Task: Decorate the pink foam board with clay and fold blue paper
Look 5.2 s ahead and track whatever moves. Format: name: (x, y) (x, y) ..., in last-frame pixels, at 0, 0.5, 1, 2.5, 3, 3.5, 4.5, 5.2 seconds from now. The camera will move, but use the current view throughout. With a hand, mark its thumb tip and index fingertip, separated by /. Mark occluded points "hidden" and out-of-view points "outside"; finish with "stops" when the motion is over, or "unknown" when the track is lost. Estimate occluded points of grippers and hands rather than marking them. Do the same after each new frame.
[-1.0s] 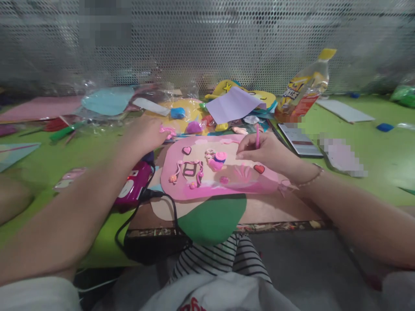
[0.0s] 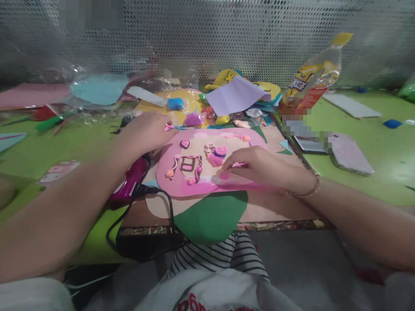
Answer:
thin pink sculpting tool: (239, 166) (237, 171) (243, 174) (248, 186) (248, 179) (257, 153) (240, 150) (235, 152)
left hand: (176, 131)/(168, 131) (176, 131)/(169, 131) (176, 131)/(168, 132) (175, 131)/(167, 131) (168, 133)/(170, 131) (172, 132)/(171, 133) (210, 177)/(218, 180) (210, 177)/(215, 183)
right hand: (227, 172)/(223, 172) (226, 181)/(220, 182) (228, 181)/(222, 184) (243, 180)/(232, 188) (245, 175)/(224, 182) (246, 152)/(226, 152) (230, 159)/(231, 156) (225, 155)/(231, 153)

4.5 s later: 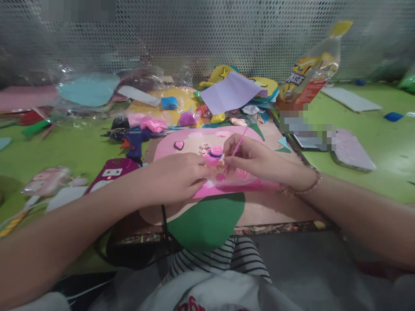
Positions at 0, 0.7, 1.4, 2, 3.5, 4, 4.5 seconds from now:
thin pink sculpting tool: (235, 150) (231, 152) (230, 153) (231, 153) (236, 148) (254, 125) hidden
left hand: (205, 179)/(214, 182) (205, 180)/(211, 185) (204, 180)/(211, 184) (204, 180)/(210, 184) (206, 181)/(214, 182) (208, 181)/(222, 178) unknown
right hand: (226, 160)/(227, 157) (220, 156)/(226, 154) (220, 158)/(224, 157) (220, 158)/(225, 155) (225, 154)/(229, 150) (241, 129)/(246, 129) (264, 129)/(270, 132)

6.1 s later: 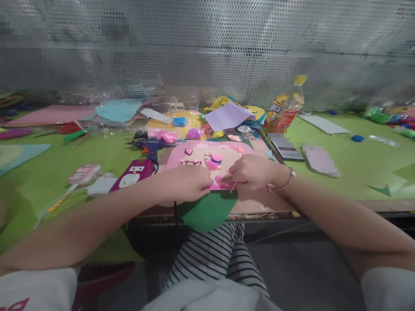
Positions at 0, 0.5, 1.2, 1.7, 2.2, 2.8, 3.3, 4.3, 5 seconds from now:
left hand: (207, 189)/(202, 194) (207, 189)/(201, 195) (215, 190)/(212, 186) (213, 191)/(212, 186) (214, 188)/(212, 186) (213, 186)/(212, 188) (209, 187)/(208, 190) (213, 194)/(210, 185) (208, 187)/(206, 184)

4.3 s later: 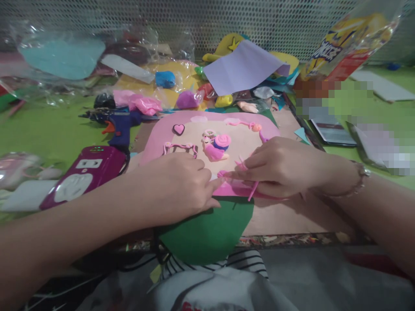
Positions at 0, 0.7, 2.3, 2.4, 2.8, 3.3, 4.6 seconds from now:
pink foam board decorated with clay: (213, 154) (213, 154) (213, 154) (213, 154) (216, 153) (215, 151) (227, 80)
left hand: (215, 202)/(210, 184) (208, 191)/(205, 184) (204, 195)/(193, 193) (197, 192)/(193, 193) (208, 198)/(212, 200) (213, 207)/(213, 205) (106, 62)/(123, 73)
right hand: (248, 182)/(230, 181) (246, 190)/(229, 184) (278, 120)/(270, 117) (279, 127)/(275, 130) (282, 121)/(286, 129) (279, 143)/(288, 152) (291, 85)/(280, 90)

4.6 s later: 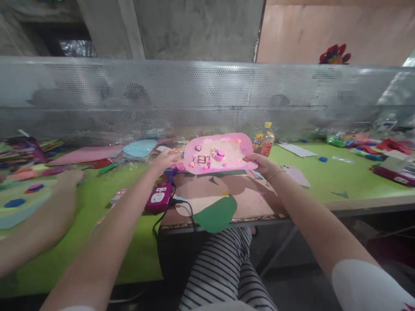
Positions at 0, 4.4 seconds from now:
right hand: (245, 154)/(242, 156) (193, 170)/(190, 171)

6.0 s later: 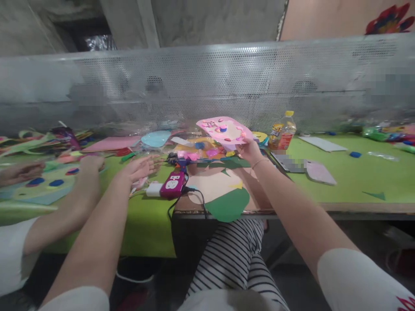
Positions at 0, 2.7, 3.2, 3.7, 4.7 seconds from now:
pink foam board decorated with clay: (224, 131) (237, 118) (235, 123) stops
lavender paper sheet: (239, 139) (239, 139) (239, 139) (252, 121) (241, 151)
right hand: (242, 139)/(241, 136) (251, 109)/(253, 109) (250, 121)/(246, 117) (266, 120)/(256, 117) (250, 162)/(244, 157)

